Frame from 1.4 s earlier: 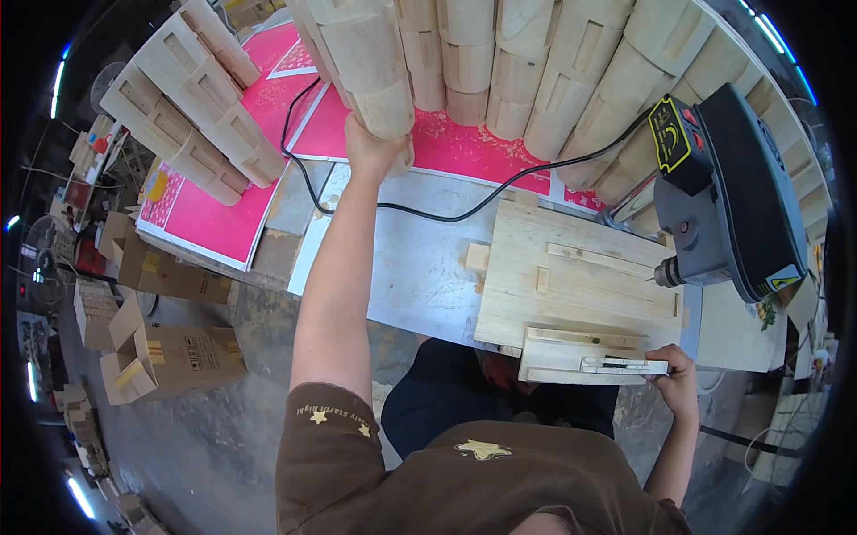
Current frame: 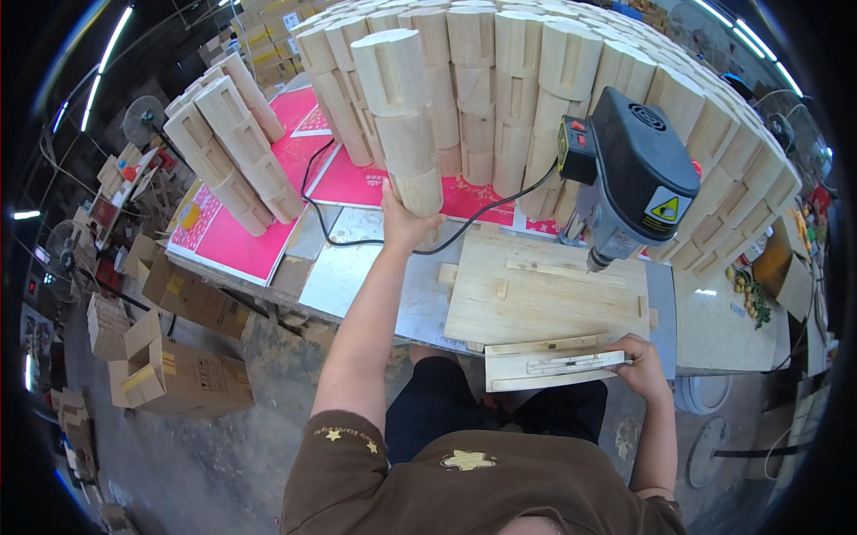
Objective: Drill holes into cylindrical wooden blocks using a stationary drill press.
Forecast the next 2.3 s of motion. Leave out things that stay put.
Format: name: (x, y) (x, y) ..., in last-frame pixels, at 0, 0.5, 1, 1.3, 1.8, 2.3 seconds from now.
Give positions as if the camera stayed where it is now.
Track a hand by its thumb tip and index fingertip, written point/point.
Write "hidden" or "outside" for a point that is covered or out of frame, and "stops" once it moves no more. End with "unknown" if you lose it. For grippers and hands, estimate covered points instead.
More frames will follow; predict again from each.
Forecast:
cylindrical wooden block: (392, 71) (389, 67) (492, 184) (500, 315) (516, 329) (548, 335)
wooden drilling jig: (552, 364) (552, 362) (582, 344) (577, 339) stops
left hand: (438, 211)/(395, 177) (424, 79)/(348, 64) (498, 233)/(438, 150) (489, 336)/(492, 279) (507, 342)/(524, 302) (552, 317)/(545, 273)
right hand: (606, 368)/(608, 350) (606, 370)/(609, 353) (631, 358)/(635, 343) (626, 340)/(630, 325) (619, 333)/(623, 316) (604, 339)/(609, 319)

